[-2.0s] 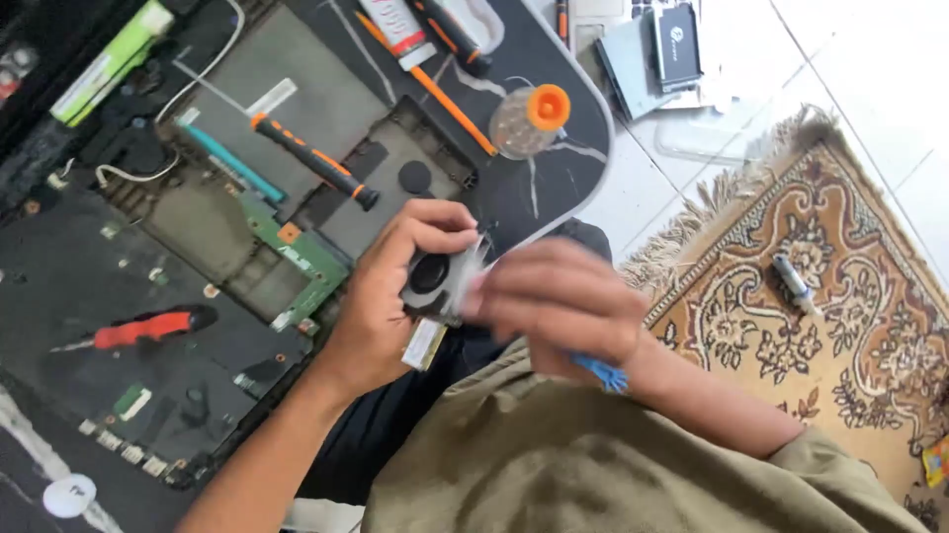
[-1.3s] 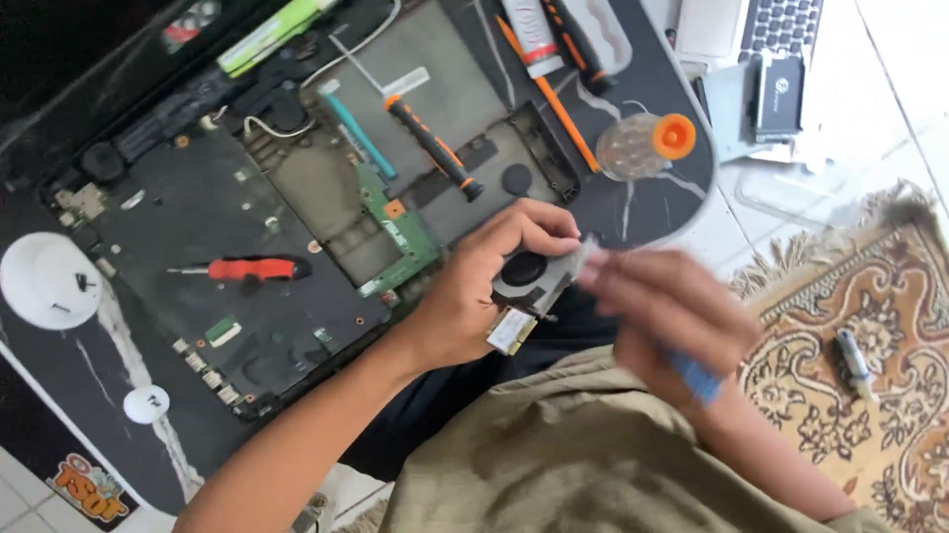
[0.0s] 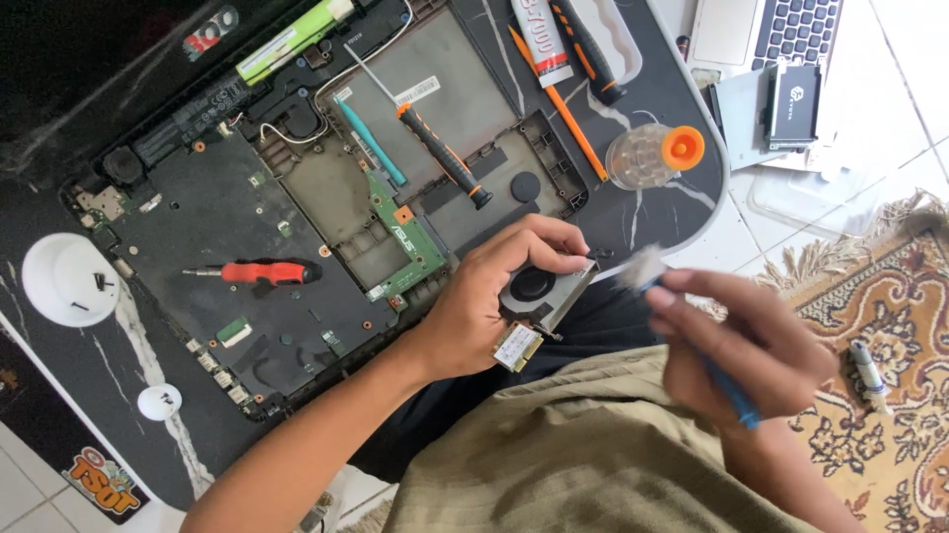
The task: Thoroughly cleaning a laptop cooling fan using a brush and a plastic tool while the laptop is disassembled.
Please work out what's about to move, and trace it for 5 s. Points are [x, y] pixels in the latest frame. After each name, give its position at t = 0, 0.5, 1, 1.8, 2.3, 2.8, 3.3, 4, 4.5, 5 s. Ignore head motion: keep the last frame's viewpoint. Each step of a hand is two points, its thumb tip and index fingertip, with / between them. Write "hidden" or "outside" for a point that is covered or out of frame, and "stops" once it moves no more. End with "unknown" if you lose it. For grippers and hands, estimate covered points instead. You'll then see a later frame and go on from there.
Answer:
blue plastic brush: [703, 352] [758, 331] [675, 381] [673, 358] [659, 354] [747, 307] [652, 341] [633, 368] [644, 337] [653, 340]
small wireless card with white label: [517, 346] [519, 345] [519, 342] [512, 339] [514, 339] [515, 336] [515, 335] [514, 333] [512, 321] [515, 321]
right hand: [670, 291]/[660, 297] [706, 264]/[682, 272] [657, 336]/[622, 348] [649, 323]/[613, 324] [614, 306]/[584, 298] [646, 279]/[633, 298] [647, 302]/[580, 296] [611, 297]/[569, 306] [572, 299]/[570, 293] [590, 277]/[595, 297]

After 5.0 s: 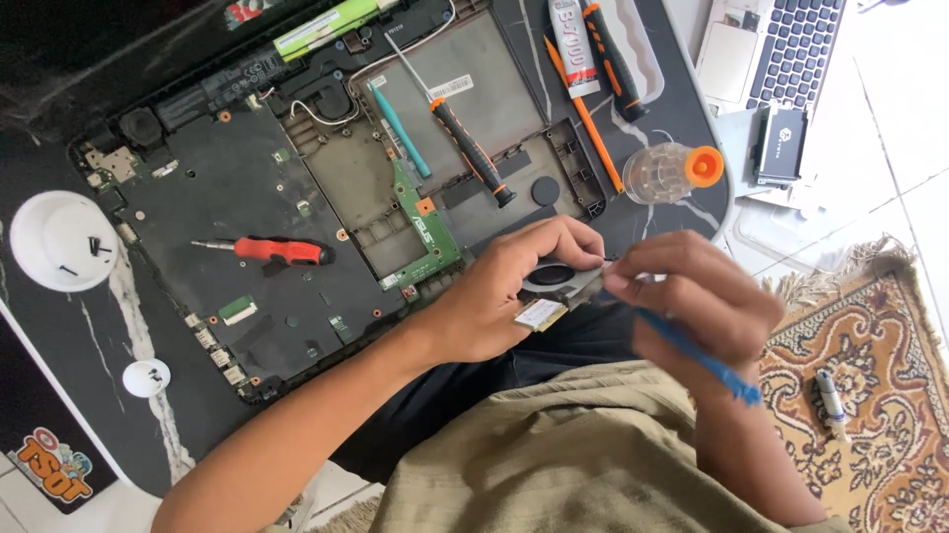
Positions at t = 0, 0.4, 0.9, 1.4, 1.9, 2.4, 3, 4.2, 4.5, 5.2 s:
laptop cooling fan: [564, 281] [569, 285] [572, 286] [571, 286] [573, 285] [579, 284] [606, 299] [605, 302] [602, 297] [601, 294]
blue plastic brush: [675, 339] [681, 326] [677, 350] [685, 324] [686, 321] [692, 328] [705, 312] [718, 316] [713, 340] [706, 316]
small wireless card with white label: [540, 314] [551, 326] [550, 334] [549, 330] [554, 328] [560, 324] [607, 359] [595, 359] stops
left hand: [587, 301]/[584, 276] [591, 303]/[590, 276] [579, 304]/[590, 280] [590, 299]/[584, 281] [591, 297]/[585, 282] [599, 304]/[596, 282] [583, 304]/[623, 275] [567, 306]/[623, 292] [561, 303]/[616, 292] [556, 301]/[613, 289]
right hand: [617, 276]/[620, 296] [667, 284]/[619, 284] [648, 307]/[616, 328] [668, 289]/[627, 308] [674, 277]/[630, 299] [665, 288]/[628, 312] [676, 308]/[656, 301] [675, 302]/[662, 312] [663, 321]/[656, 334] [670, 311]/[656, 318]

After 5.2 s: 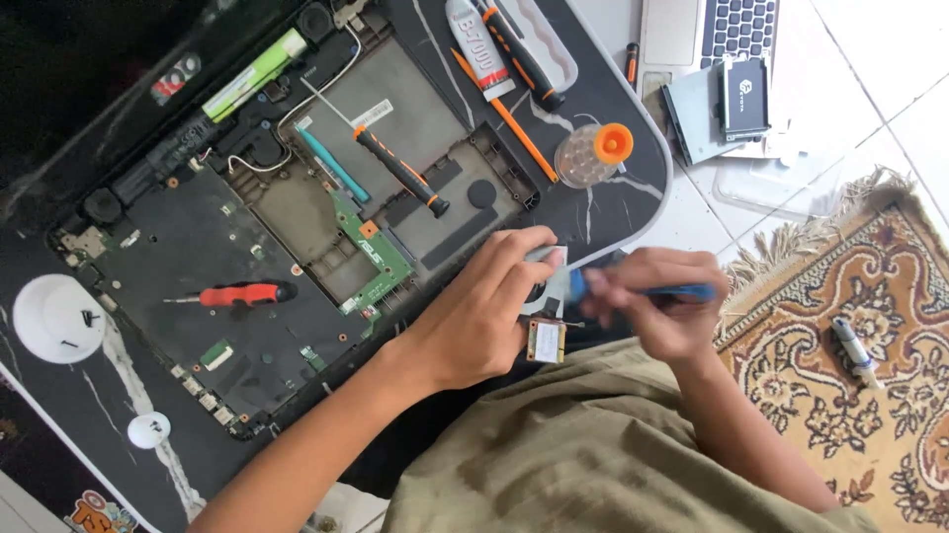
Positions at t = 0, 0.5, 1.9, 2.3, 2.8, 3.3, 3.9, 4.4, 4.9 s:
laptop cooling fan: [546, 283] [548, 287] [538, 286] [536, 290] [536, 292] [530, 286] [523, 285] [496, 293] [465, 248]
blue plastic brush: [641, 287] [636, 272] [638, 309] [640, 297] [645, 324] [642, 315] [637, 313] [702, 268] [722, 249]
small wireless card with white label: [546, 342] [550, 343] [538, 346] [535, 346] [528, 345] [522, 339] [515, 338] [457, 340] [402, 280]
left hand: [506, 297]/[555, 277] [507, 302]/[555, 274] [497, 310]/[555, 275] [495, 312]/[551, 278] [512, 305]/[551, 273] [522, 310]/[547, 272] [512, 305]/[543, 269] [493, 336]/[536, 274] [435, 266]/[498, 227]
right hand: [603, 289]/[598, 298] [618, 271]/[602, 277] [591, 303]/[590, 302] [588, 280]/[591, 290] [592, 313]/[588, 317] [597, 306]/[589, 318] [580, 294]/[579, 297] [691, 257]/[665, 265] [709, 234]/[663, 238]

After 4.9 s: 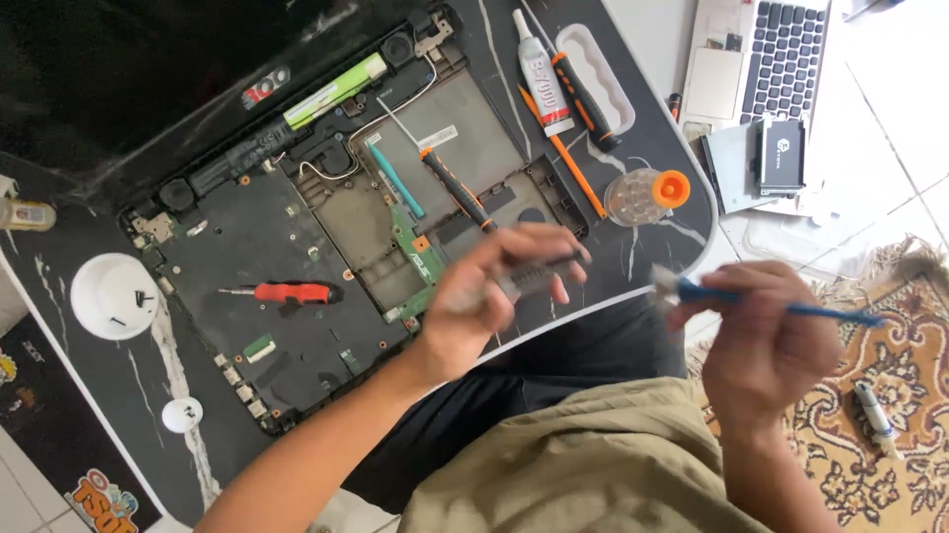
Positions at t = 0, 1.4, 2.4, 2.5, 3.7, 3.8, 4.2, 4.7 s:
laptop cooling fan: [531, 275] [513, 236] [440, 213] [439, 201] [482, 201] [482, 204] [476, 204] [349, 163]
blue plastic brush: [768, 303] [543, 367] [546, 286] stops
small wireless card with white label: [467, 299] [452, 277] [346, 226] [339, 179] [403, 209] [404, 216] [398, 179] [253, 153]
marker-like tube with beige-tipped stick: [873, 416] [873, 416] hidden hidden [674, 135] [665, 127] [655, 137] [655, 137]
left hand: [504, 289]/[561, 259] [491, 264]/[524, 211] [426, 233]/[464, 186] [420, 212]/[459, 174] [497, 216]/[508, 190] [494, 217]/[496, 185] [490, 219]/[502, 215] [323, 150]/[352, 104]
right hand: [761, 288]/[710, 286] [565, 397]/[531, 358] [861, 294]/[858, 286] [865, 298]/[862, 291] [669, 145]/[671, 107] [658, 132]/[659, 99] [687, 129]/[678, 105] [624, 302]/[608, 318]

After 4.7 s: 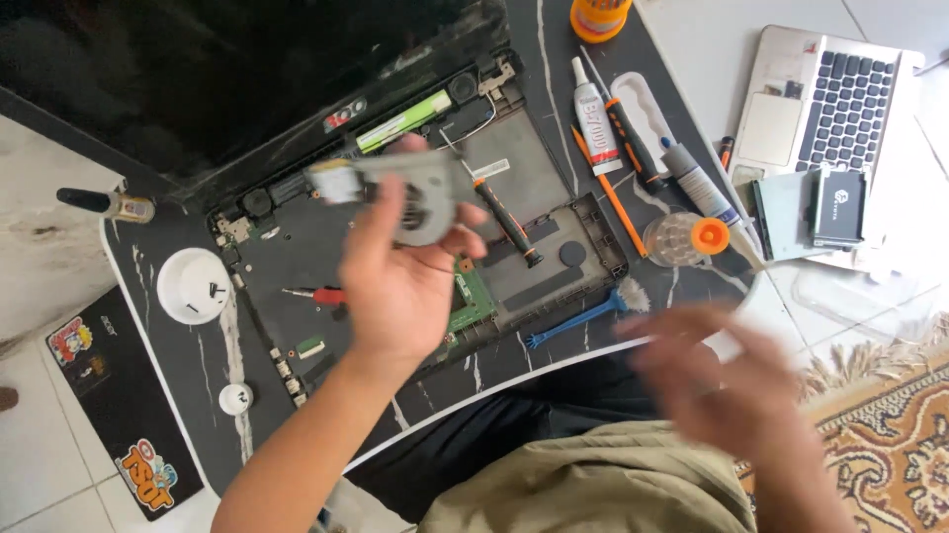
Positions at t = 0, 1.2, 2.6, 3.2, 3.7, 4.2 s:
laptop cooling fan: [414, 195] [587, 326] [580, 322] [589, 335] [596, 324] [583, 312]
blue plastic brush: [583, 317] [789, 341] [781, 425] [690, 431] [638, 452] [717, 390]
small wireless card with white label: [335, 182] [537, 367] [515, 347] [541, 368] [566, 371] [617, 337]
left hand: [394, 184]/[422, 144] [579, 338]/[606, 316] [575, 328]/[611, 301] [575, 349]/[614, 304] [591, 346]/[610, 299] [545, 319]/[602, 285]
right hand: [656, 344]/[639, 358] [862, 333]/[834, 326] [704, 374]/[728, 386] [663, 386]/[630, 377] [622, 402]/[589, 387] [684, 350]/[645, 350]

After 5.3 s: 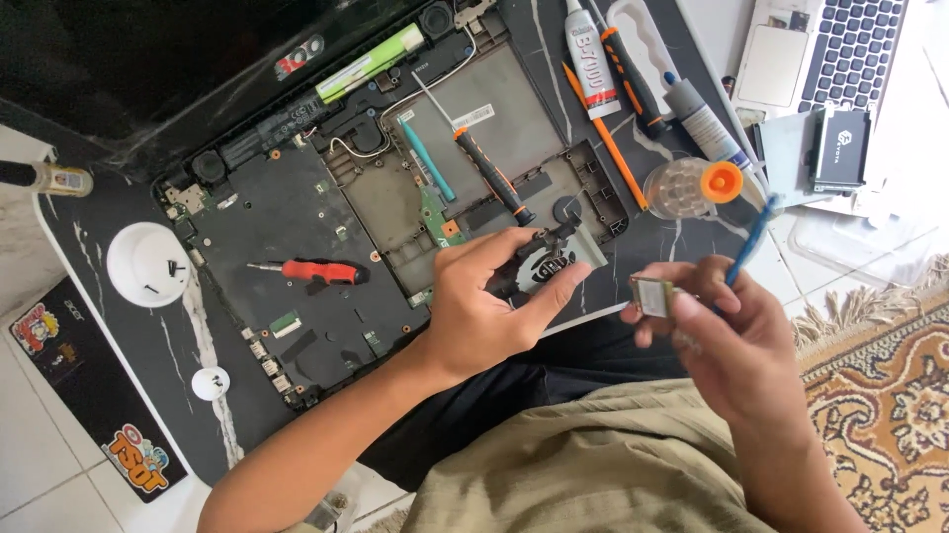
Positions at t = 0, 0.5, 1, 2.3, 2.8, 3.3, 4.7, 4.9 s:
laptop cooling fan: [552, 262] [559, 269] [550, 276] [559, 279] [601, 317] [597, 312] [593, 317] [590, 321]
blue plastic brush: [737, 266] [764, 279] [897, 79] [889, 341] [730, 384] [762, 365] [680, 386] [670, 396]
small wireless card with white label: [652, 298] [661, 280] [742, 100] outside outside hidden hidden hidden
left hand: [583, 271]/[556, 263] [591, 277]/[560, 273] [581, 289]/[561, 282] [596, 298]/[592, 260] [570, 324]/[631, 301] [586, 315]/[621, 294] [582, 302]/[618, 299] [576, 303]/[613, 302]
right hand: [678, 306]/[724, 319] [672, 286]/[728, 317] [740, 93]/[784, 100] [857, 286]/[834, 306] [711, 337]/[663, 345] [704, 329]/[707, 337] [660, 307]/[636, 332] [648, 318]/[627, 347]

